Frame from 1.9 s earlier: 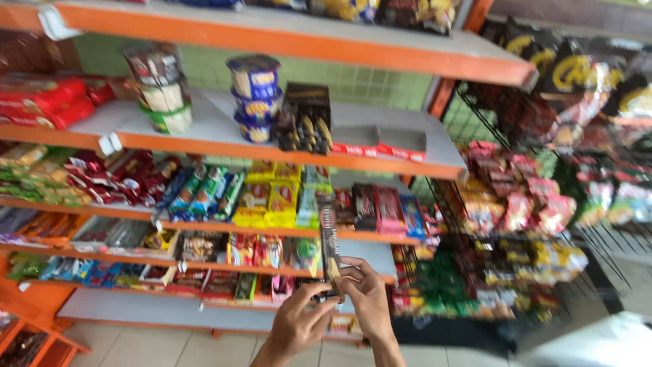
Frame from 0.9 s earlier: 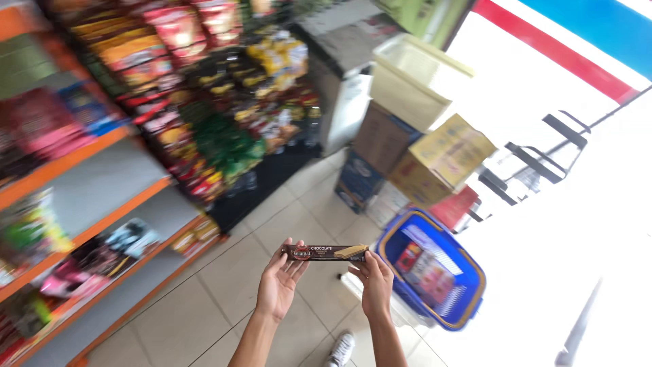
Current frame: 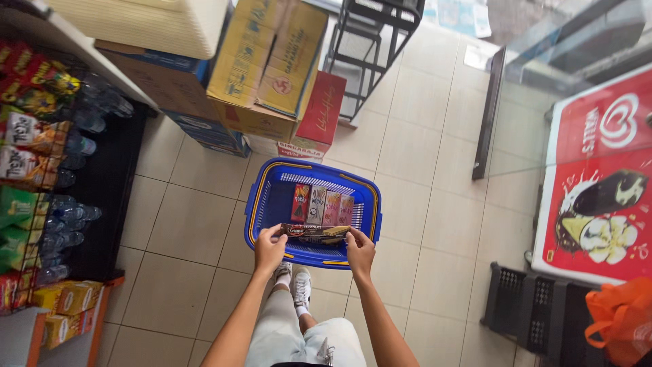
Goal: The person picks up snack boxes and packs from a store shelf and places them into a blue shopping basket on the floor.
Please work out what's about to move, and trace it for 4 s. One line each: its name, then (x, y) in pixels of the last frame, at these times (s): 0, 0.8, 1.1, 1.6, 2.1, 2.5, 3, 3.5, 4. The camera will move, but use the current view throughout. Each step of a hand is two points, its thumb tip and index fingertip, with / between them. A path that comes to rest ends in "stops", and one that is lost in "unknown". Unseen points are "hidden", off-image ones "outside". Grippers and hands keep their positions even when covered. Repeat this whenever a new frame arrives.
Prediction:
dark chocolate wafer pack: (316, 233) (322, 251) (321, 248) (316, 238) hidden hidden hidden hidden hidden
left hand: (285, 236)/(283, 225) (302, 257)/(295, 251) (298, 252)/(292, 246) (293, 239)/(294, 229) (156, 328)/(167, 292) outside outside outside unknown
right hand: (348, 233)/(349, 227) (340, 247)/(338, 257) (339, 246)/(340, 255) (340, 232)/(336, 232) (250, 241)/(237, 236) (76, 342)/(68, 340) outside outside unknown

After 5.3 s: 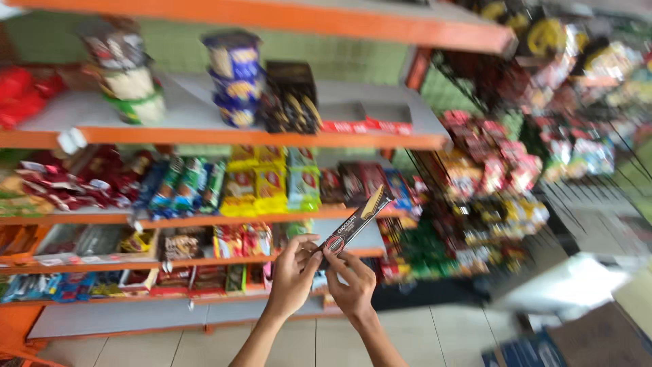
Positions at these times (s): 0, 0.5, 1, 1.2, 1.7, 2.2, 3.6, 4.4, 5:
dark chocolate wafer pack: (356, 221) (431, 355) outside outside outside outside outside hidden hidden
left hand: (319, 253)/(317, 243) (393, 347)/(397, 332) outside outside outside outside outside (502, 363)/(503, 354) (397, 304)/(396, 290)
right hand: (337, 262)/(326, 255) outside/(483, 364) outside outside outside outside outside outside (484, 297)/(460, 291)

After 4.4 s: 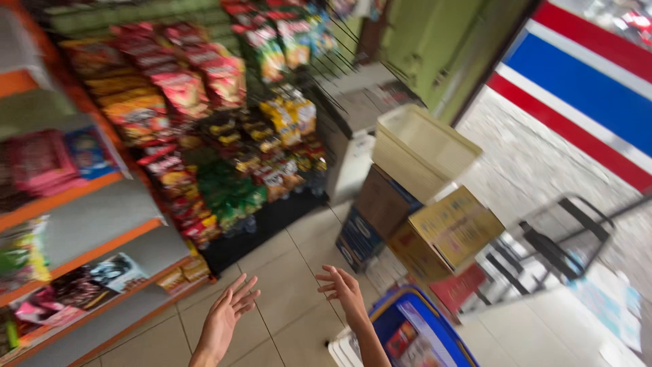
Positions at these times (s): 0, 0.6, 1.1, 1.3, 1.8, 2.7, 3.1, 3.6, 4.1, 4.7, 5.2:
pink Tango wafer pack: (43, 161) (43, 161) (43, 161) (43, 161) (49, 167) (55, 167) (78, 188) (124, 242) (224, 273) (373, 337) (424, 365)
left hand: (231, 289)/(246, 274) (76, 307)/(96, 283) (56, 262)/(53, 247) (65, 228)/(53, 215) (62, 201)/(67, 204) (55, 198)/(57, 202) (79, 210)/(90, 211) (84, 264)/(93, 256) (170, 282)/(191, 271) (341, 331)/(339, 321) (399, 348)/(392, 344)
right hand: (332, 269)/(321, 269) (181, 243)/(172, 245) (95, 233)/(95, 225) (83, 209)/(87, 198) (87, 180)/(91, 185) (99, 183)/(103, 188) (107, 205)/(110, 205) (163, 232)/(165, 230) (262, 283)/(262, 283) (393, 358)/(392, 355) outside

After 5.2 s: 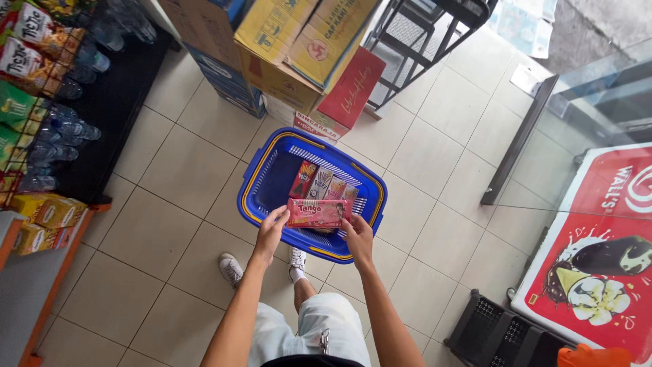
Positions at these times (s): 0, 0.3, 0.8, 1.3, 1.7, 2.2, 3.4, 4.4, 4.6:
pink Tango wafer pack: (319, 213) (312, 196) (283, 179) (282, 176) stops
left hand: (289, 211)/(287, 205) (291, 199)/(286, 199) (268, 196)/(268, 196) (275, 190)/(271, 190) (290, 202)/(288, 199) (208, 264)/(215, 260) outside outside outside
right hand: (339, 218)/(342, 213) (330, 195)/(333, 189) (300, 175)/(299, 167) (294, 175)/(290, 157) (299, 191)/(296, 189) (257, 230)/(252, 233) outside outside outside

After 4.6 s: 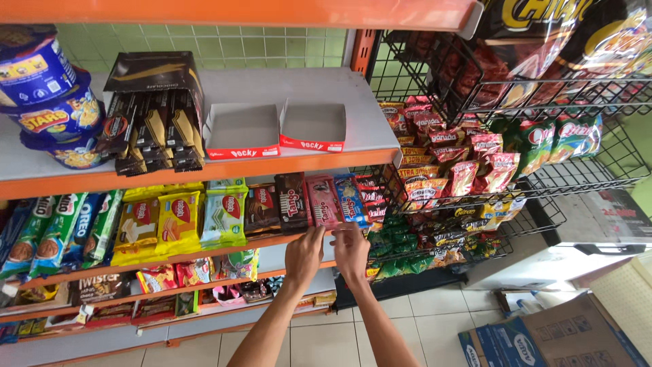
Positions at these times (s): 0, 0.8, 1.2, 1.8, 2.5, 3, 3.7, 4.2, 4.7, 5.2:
pink Tango wafer pack: (323, 203) (359, 325) outside outside outside outside outside stops
left hand: (316, 240)/(322, 230) (331, 336)/(318, 314) outside/(358, 358) outside outside outside outside outside outside (327, 347)/(332, 325)
right hand: (337, 229)/(332, 227) (363, 334)/(367, 333) outside outside outside outside outside outside outside (416, 330)/(395, 318)

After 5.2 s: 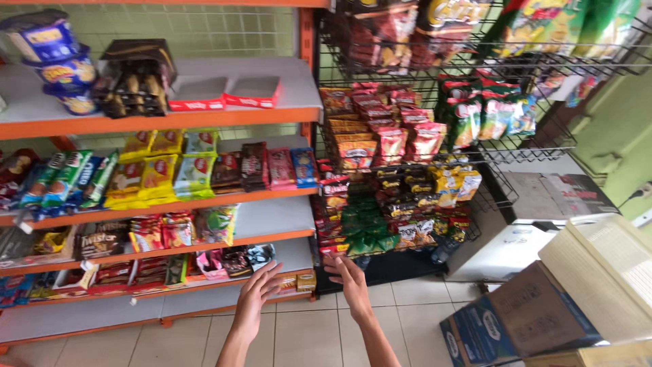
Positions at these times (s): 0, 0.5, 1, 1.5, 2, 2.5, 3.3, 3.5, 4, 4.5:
pink Tango wafer pack: (280, 168) (280, 168) (280, 168) (278, 168) (281, 182) (283, 241) (385, 346) outside outside outside
left hand: (266, 273)/(275, 261) (276, 224)/(277, 222) (273, 195)/(276, 200) (273, 196)/(276, 197) (273, 202)/(277, 205) (251, 250)/(250, 255) (342, 324)/(353, 319) (386, 352)/(394, 346) outside outside
right hand: (338, 259)/(327, 255) (304, 221)/(300, 217) (292, 189)/(288, 195) (291, 189)/(284, 197) (292, 196)/(289, 201) (305, 235)/(306, 232) outside/(414, 366) outside outside outside

